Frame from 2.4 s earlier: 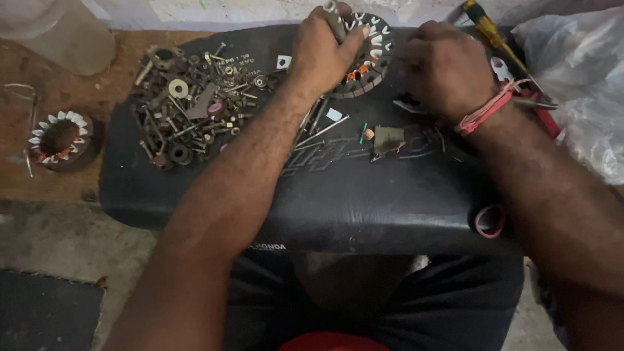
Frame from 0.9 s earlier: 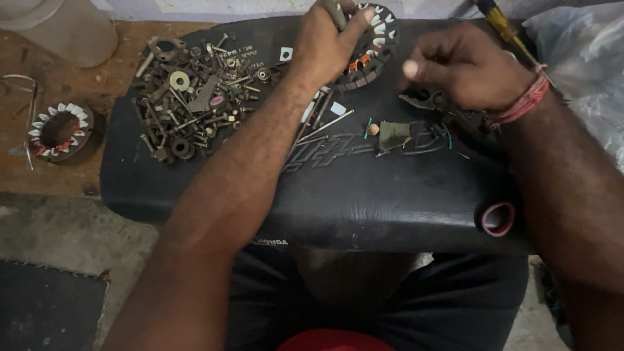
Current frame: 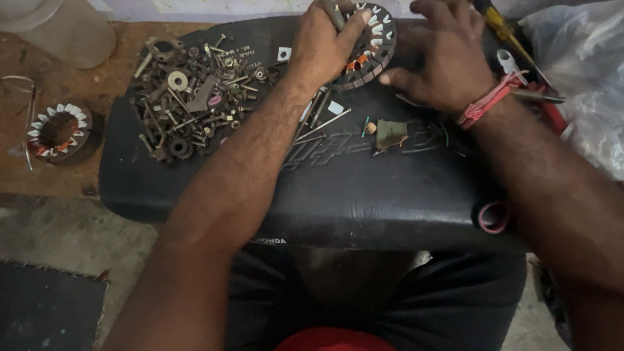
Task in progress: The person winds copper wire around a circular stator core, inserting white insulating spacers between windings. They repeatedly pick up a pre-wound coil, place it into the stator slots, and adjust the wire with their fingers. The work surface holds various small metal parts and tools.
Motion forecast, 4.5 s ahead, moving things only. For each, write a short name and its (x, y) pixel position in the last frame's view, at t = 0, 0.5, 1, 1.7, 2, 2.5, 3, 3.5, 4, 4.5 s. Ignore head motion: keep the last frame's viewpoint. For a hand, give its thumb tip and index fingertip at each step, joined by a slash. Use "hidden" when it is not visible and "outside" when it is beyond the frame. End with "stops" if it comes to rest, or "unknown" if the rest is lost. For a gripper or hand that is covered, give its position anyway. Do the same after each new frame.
right hand: (388, 83)/(396, 46) (468, 1)/(453, 11) (515, 4)/outside (417, 42)/(419, 48) (402, 56)/(398, 80) (413, 49)/(411, 41) (407, 51)/(409, 69) (412, 55)/(413, 48) (404, 72)/(406, 76) (403, 74)/(414, 54)

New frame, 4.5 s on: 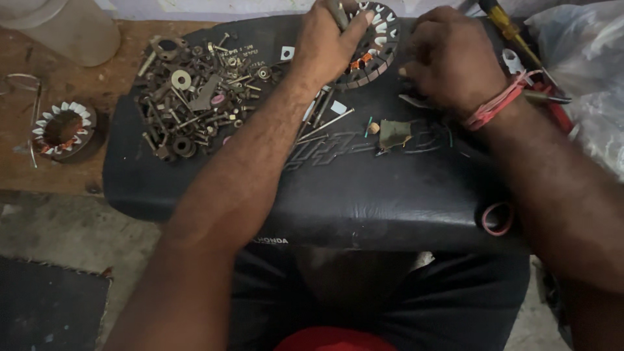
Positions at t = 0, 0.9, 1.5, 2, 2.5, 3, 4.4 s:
right hand: (408, 73)/(420, 53) (410, 76)/(413, 53) (410, 76)/(413, 86) (406, 64)/(416, 45) (453, 9)/(442, 14) (420, 74)/(436, 59) (441, 34)/(428, 47)

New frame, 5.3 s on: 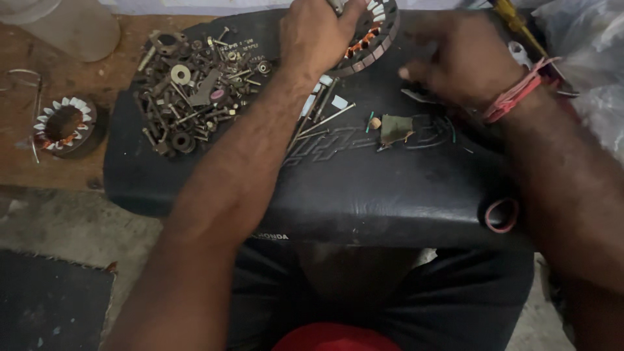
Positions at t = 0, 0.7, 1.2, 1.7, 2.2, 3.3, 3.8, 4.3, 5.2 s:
right hand: (406, 72)/(408, 33) (444, 2)/(439, 6) (404, 58)/(415, 21) (402, 41)/(412, 51) outside outside/(438, 0) (394, 62)/(401, 44) (437, 10)/(431, 29) outside/(432, 6)

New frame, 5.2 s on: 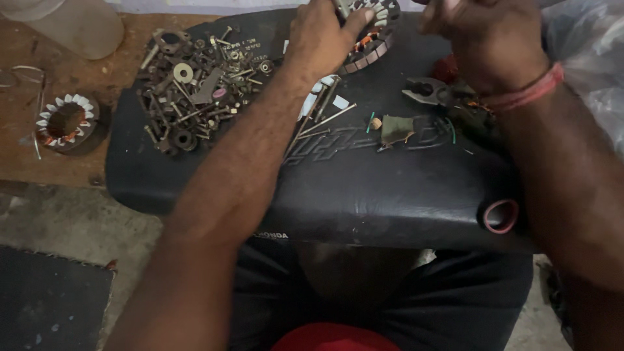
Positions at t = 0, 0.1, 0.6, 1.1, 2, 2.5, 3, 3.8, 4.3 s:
right hand: outside/(437, 8) outside/(442, 1) (393, 75)/(402, 65) outside outside (394, 77)/(401, 71) (437, 5)/(433, 11) outside (397, 80)/(400, 57)

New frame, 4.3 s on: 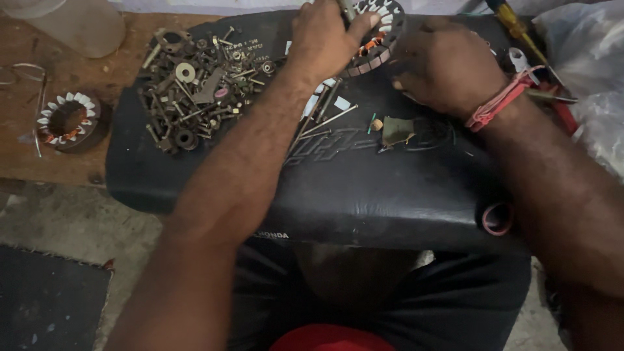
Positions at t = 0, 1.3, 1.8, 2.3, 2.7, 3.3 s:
right hand: (399, 81)/(402, 58) (464, 16)/(453, 18) (396, 85)/(399, 66) outside (410, 61)/(416, 57) (410, 45)/(412, 50)

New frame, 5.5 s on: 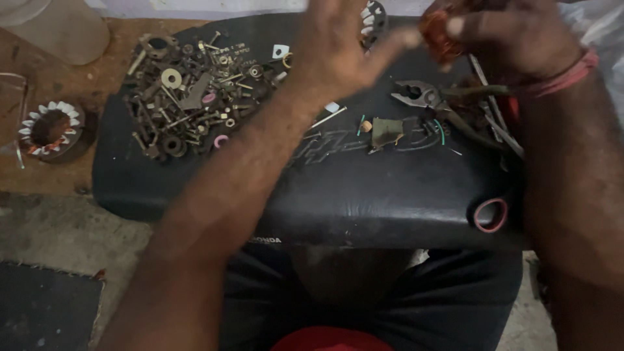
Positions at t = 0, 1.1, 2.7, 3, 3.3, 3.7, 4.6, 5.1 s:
tangled ball of copper wire: (440, 35) (408, 34) (386, 27) (374, 20) (397, 30) (407, 18) (411, 58) (393, 11)
left hand: (420, 57)/outside (422, 55)/outside (411, 31)/(406, 14) (401, 6)/(397, 8) (408, 6)/(411, 7) (424, 38)/(418, 6) (415, 78)/(426, 47) (403, 21)/(402, 2)
right hand: (448, 33)/(440, 27) (424, 64)/(413, 25) (425, 44)/(423, 34) unknown

